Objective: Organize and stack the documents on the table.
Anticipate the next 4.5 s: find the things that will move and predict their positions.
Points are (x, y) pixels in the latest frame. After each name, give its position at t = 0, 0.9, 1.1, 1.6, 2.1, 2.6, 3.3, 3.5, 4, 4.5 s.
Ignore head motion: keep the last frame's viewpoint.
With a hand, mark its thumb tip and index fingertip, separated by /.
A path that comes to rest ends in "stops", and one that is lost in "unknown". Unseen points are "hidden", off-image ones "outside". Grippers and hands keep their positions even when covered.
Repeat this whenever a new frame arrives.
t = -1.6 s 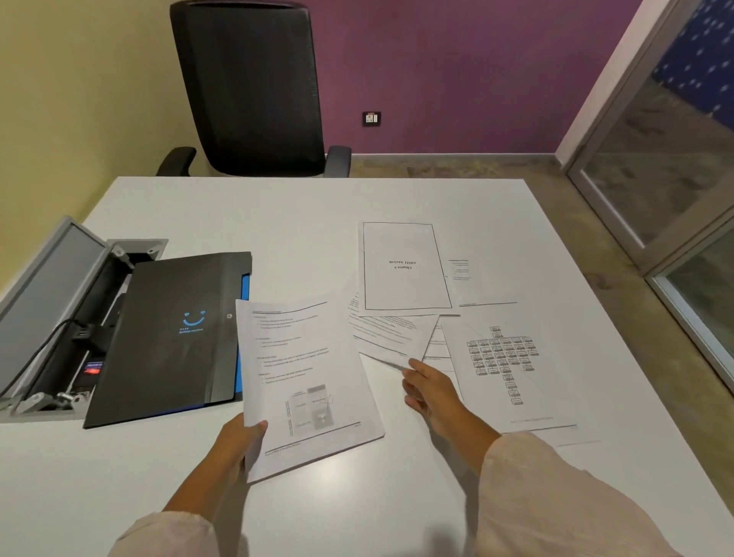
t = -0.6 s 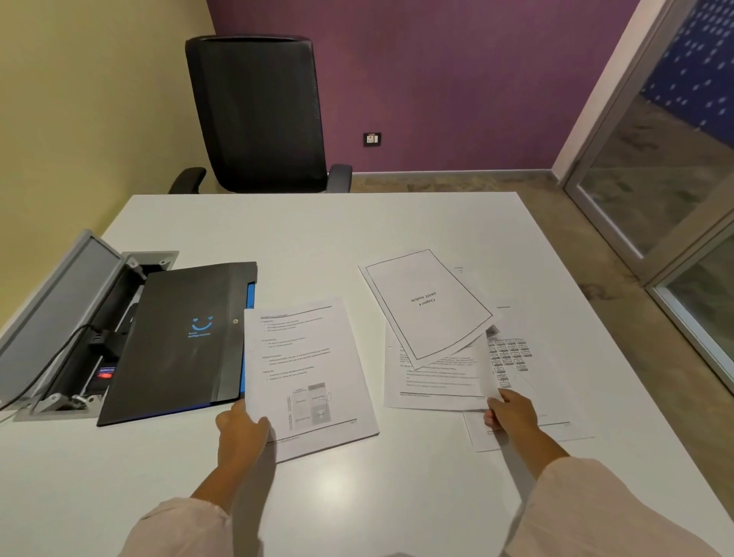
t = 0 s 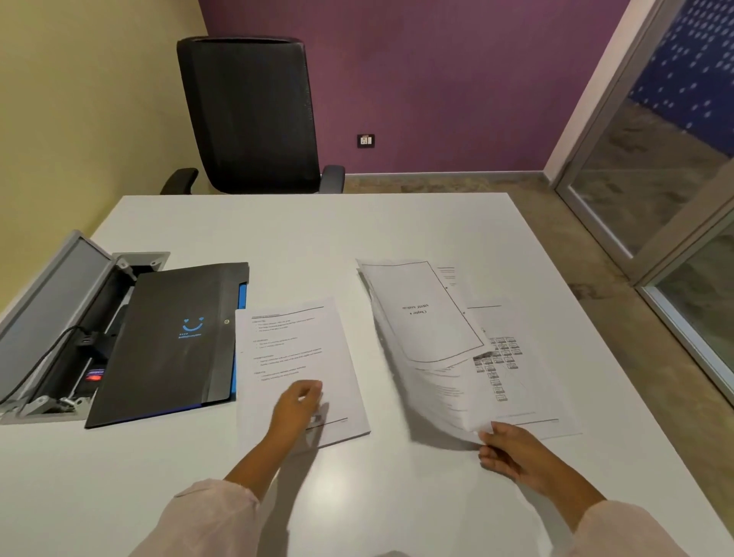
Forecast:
sheet of dense printed text: (442, 388) (412, 387) (410, 380) (447, 335) (349, 331) (339, 322) (345, 334) (325, 342) (317, 308) (404, 237)
bordered chapter title page: (422, 312) (418, 265) (418, 265) (418, 265) (418, 265) (418, 265) (403, 278) (385, 321) (376, 342) (407, 342)
left hand: (319, 384)/(322, 388) (349, 413)/(355, 410) (346, 416)/(355, 408) (381, 380)/(393, 374) (341, 378)/(350, 370) (337, 373)/(339, 371) (335, 392)/(345, 380) (342, 385)/(350, 392) (349, 393)/(351, 388) (333, 383)/(351, 368)
right hand: (478, 436)/(475, 435) (488, 352)/(494, 368) (489, 356)/(492, 369) (484, 361)/(479, 363) (463, 352)/(459, 358) (445, 327)/(448, 313) (408, 339)/(394, 316) (378, 391)/(356, 371) (433, 393)/(417, 383) (444, 357)/(445, 352)

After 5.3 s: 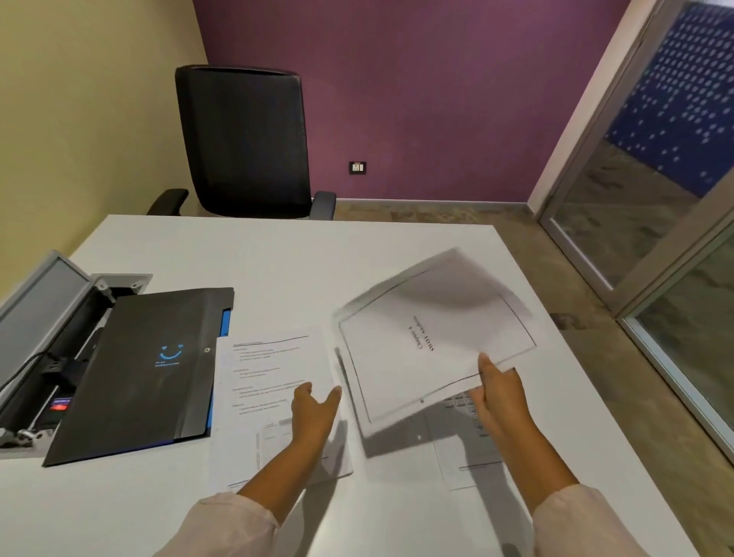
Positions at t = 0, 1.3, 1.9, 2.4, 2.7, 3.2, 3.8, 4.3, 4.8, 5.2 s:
bordered chapter title page: (427, 335) (398, 345) (395, 358) (323, 368) (269, 399) (269, 396) (282, 396) (241, 401) stops
sheet with an organization chart: (464, 425) (464, 425) (464, 425) (464, 425) (464, 425) (464, 425) (464, 425) (464, 425) (465, 414) (348, 367)
left hand: (338, 387)/(309, 382) (344, 348)/(357, 337) (349, 365)/(350, 343) (284, 394)/(271, 386) (235, 425)/(212, 413) (244, 446)/(218, 429) (260, 440)/(226, 427) (277, 412)/(273, 393) (288, 421)/(293, 411) (329, 393)/(336, 402)
right hand: (481, 354)/(471, 360) (448, 344)/(472, 314) (441, 368)/(448, 355) (389, 398)/(395, 373) (343, 409)/(351, 380) (342, 439)/(350, 422) (359, 432)/(371, 416) (433, 473)/(478, 435) (475, 459)/(470, 421) (397, 404)/(371, 370)

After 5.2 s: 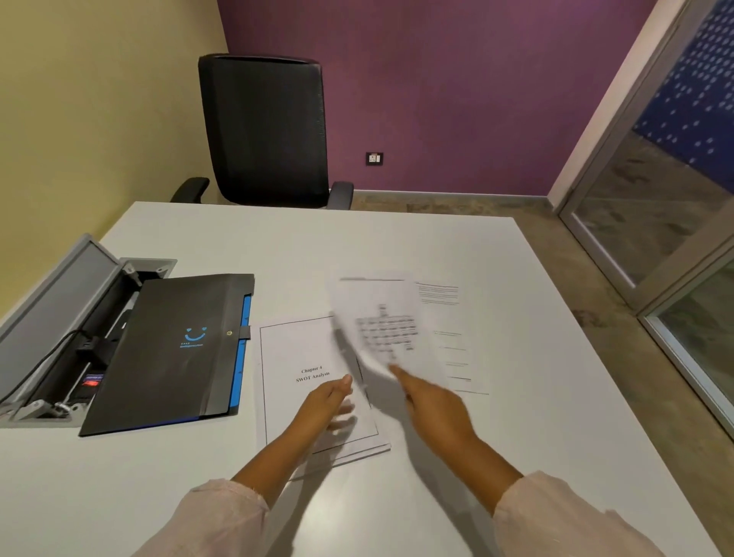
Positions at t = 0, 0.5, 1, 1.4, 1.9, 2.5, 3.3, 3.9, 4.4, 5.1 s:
sheet with an organization chart: (388, 339) (325, 370) (327, 368) (329, 372) (345, 381) (347, 399) hidden hidden hidden hidden
sheet with text and a bullet list: (447, 331) (447, 331) (419, 323) (428, 320) (445, 339) (429, 326) (392, 383) (448, 373) (465, 348) (372, 348)
left hand: (349, 376)/(355, 386) (309, 400)/(304, 399) (311, 399)/(309, 398) (313, 402)/(311, 399) (316, 407)/(313, 397) (316, 415)/(313, 412) (344, 401)/(343, 388) (404, 383)/(400, 369) (413, 376)/(407, 359) (324, 386)/(323, 384)
right hand: (415, 390)/(391, 356) (441, 378)/(455, 364) (456, 375)/(461, 382) (462, 378)/(467, 378) (487, 394)/(488, 399) (499, 345)/(512, 346) (453, 419)/(459, 403) (484, 398)/(490, 379) (492, 385)/(498, 371) (431, 385)/(428, 372)

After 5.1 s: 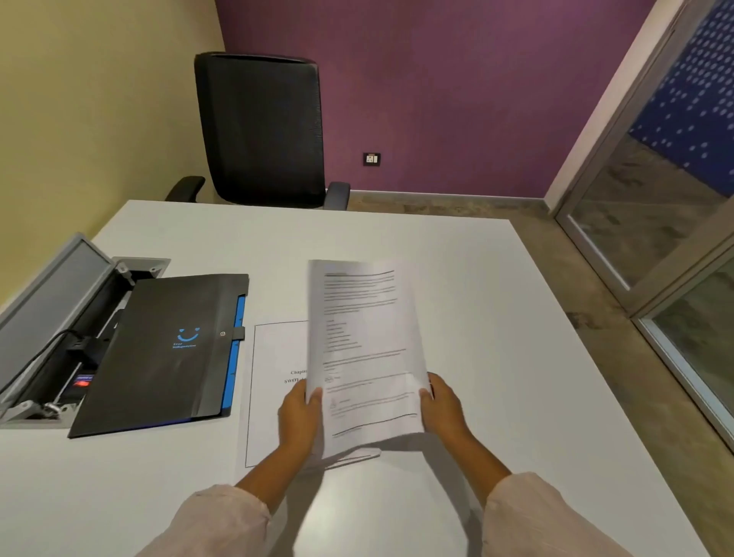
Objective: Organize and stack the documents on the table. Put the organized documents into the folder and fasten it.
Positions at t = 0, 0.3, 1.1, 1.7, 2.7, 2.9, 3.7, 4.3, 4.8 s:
sheet with text and a bullet list: (365, 350) (319, 380) (344, 350) (385, 359) (367, 380) (372, 387) (373, 397) (373, 397) (387, 372)
black and blue smiley folder: (166, 349) (166, 349) (166, 349) (166, 349) (166, 349) (166, 349) (166, 349) (145, 345) (199, 339)
left hand: (318, 388)/(317, 386) (271, 402)/(266, 404) (300, 402)/(296, 387) (342, 418)/(339, 418) (322, 419)/(318, 419) (322, 422)/(319, 416) (225, 399)/(224, 388) (199, 399)/(180, 374) (210, 359)/(221, 322)
right hand: (425, 388)/(422, 374) (389, 400)/(381, 383) (392, 412)/(395, 391) (401, 433)/(402, 420) (411, 437)/(407, 417) (410, 454)/(397, 431) (406, 452)/(398, 427) (409, 455)/(401, 428) (418, 432)/(414, 405)

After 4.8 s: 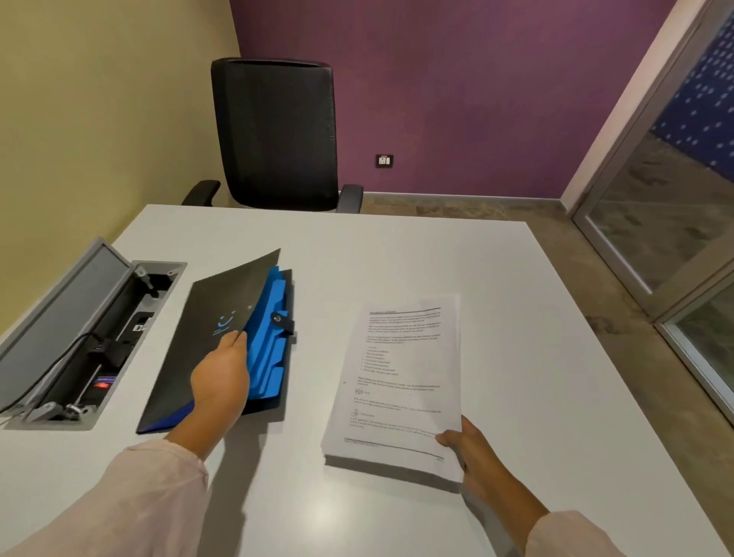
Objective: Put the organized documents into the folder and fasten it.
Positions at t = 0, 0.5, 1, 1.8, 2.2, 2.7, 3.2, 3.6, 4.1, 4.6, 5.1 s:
sheet with text and a bullet list: (401, 379) (461, 307) (428, 337) (407, 369) hidden hidden hidden hidden hidden hidden hidden
black and blue smiley folder: (214, 345) (313, 359) (316, 361) (345, 370) (368, 382) (377, 402) (380, 403) (383, 405) stops
left hand: (225, 364)/(235, 327) (332, 390)/(341, 349) (353, 392)/(345, 352) (365, 410)/(380, 368) (389, 463)/(370, 479) (391, 441)/(378, 393) (345, 494)/(330, 412) (343, 498)/(330, 416) (343, 503)/(340, 422) (341, 500)/(338, 417) (343, 498)/(337, 414)
right hand: (434, 441)/(429, 413) (471, 378)/(478, 353) (435, 395)/(444, 370) (401, 406)/(404, 379) (389, 406)/(375, 409) (441, 462)/(452, 475) (437, 420)/(440, 390) (446, 427)/(448, 412) (445, 417)/(444, 404) (424, 409)/(431, 414) (425, 412)/(428, 415)

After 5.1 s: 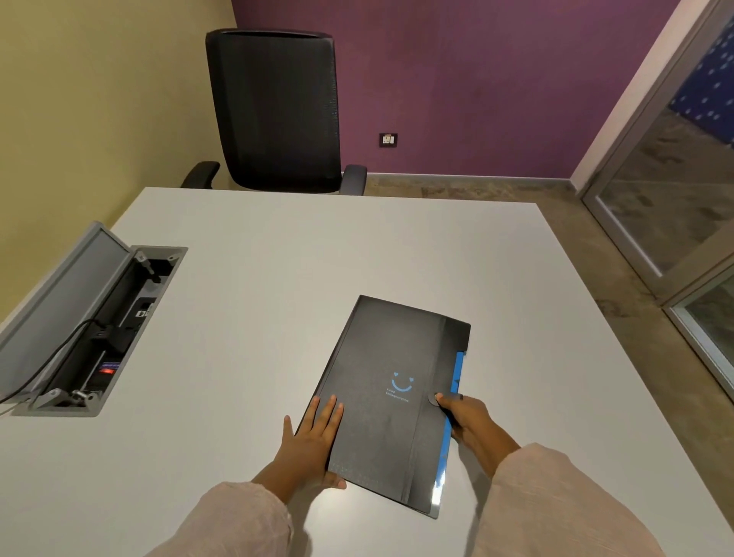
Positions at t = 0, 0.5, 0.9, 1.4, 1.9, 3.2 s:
black and blue smiley folder: (389, 397) (359, 377) (298, 350) (216, 339) (192, 340) (184, 348)
left hand: (349, 484)/(342, 401) (365, 470)/(368, 403) (276, 446)/(301, 381) (196, 410)/(223, 367) (188, 413)/(207, 372) (365, 475)/(350, 436)
right hand: (432, 399)/(434, 402) (405, 434)/(411, 394) (356, 400)/(379, 368) (400, 437)/(413, 402) (405, 437)/(409, 409) (430, 465)/(438, 410)

